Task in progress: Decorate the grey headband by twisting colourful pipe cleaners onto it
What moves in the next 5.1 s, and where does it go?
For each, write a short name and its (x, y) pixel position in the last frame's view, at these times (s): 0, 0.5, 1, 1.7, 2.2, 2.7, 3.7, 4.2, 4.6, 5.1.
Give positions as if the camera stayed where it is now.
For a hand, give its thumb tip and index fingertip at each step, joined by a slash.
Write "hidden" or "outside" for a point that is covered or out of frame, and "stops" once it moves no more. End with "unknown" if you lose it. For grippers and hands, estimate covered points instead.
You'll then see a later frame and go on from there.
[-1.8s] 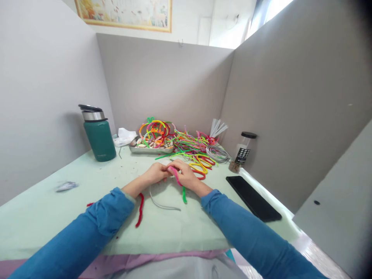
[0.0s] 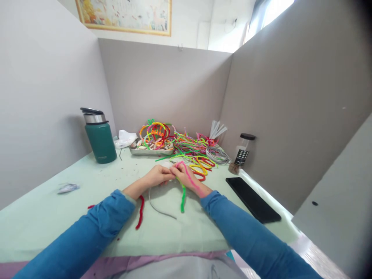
pink pipe cleaner: (187, 171) (185, 171) (178, 180) (185, 173) (191, 158) (190, 156) (181, 156) stops
left hand: (176, 177)/(174, 181) (176, 176)/(170, 183) (174, 175)/(172, 180) (176, 176)/(169, 180) (176, 174)/(174, 177) (174, 172)/(176, 168) (173, 173)/(171, 173) stops

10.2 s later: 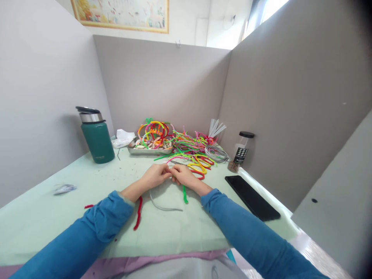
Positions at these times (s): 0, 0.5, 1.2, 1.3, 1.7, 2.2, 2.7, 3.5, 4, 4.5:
pink pipe cleaner: (178, 157) (178, 157) (178, 156) (178, 156) (179, 156) (179, 156) (181, 160) (182, 163) stops

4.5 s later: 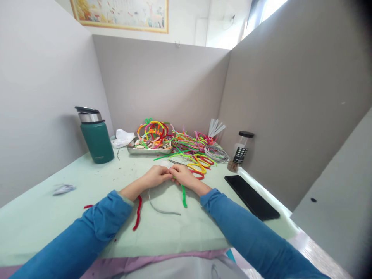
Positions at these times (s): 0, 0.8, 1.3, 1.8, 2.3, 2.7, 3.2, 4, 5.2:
pink pipe cleaner: (182, 165) (181, 163) (180, 163) (174, 162) (171, 163) (170, 163) (170, 164) (170, 165) (164, 174)
left hand: (173, 175)/(169, 180) (173, 175)/(171, 179) (173, 175)/(170, 179) (173, 173)/(169, 176) stops

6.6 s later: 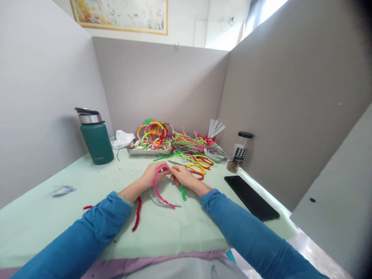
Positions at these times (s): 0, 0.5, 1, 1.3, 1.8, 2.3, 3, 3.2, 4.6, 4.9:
pink pipe cleaner: (155, 182) (154, 177) (152, 171) (152, 171) (153, 168) stops

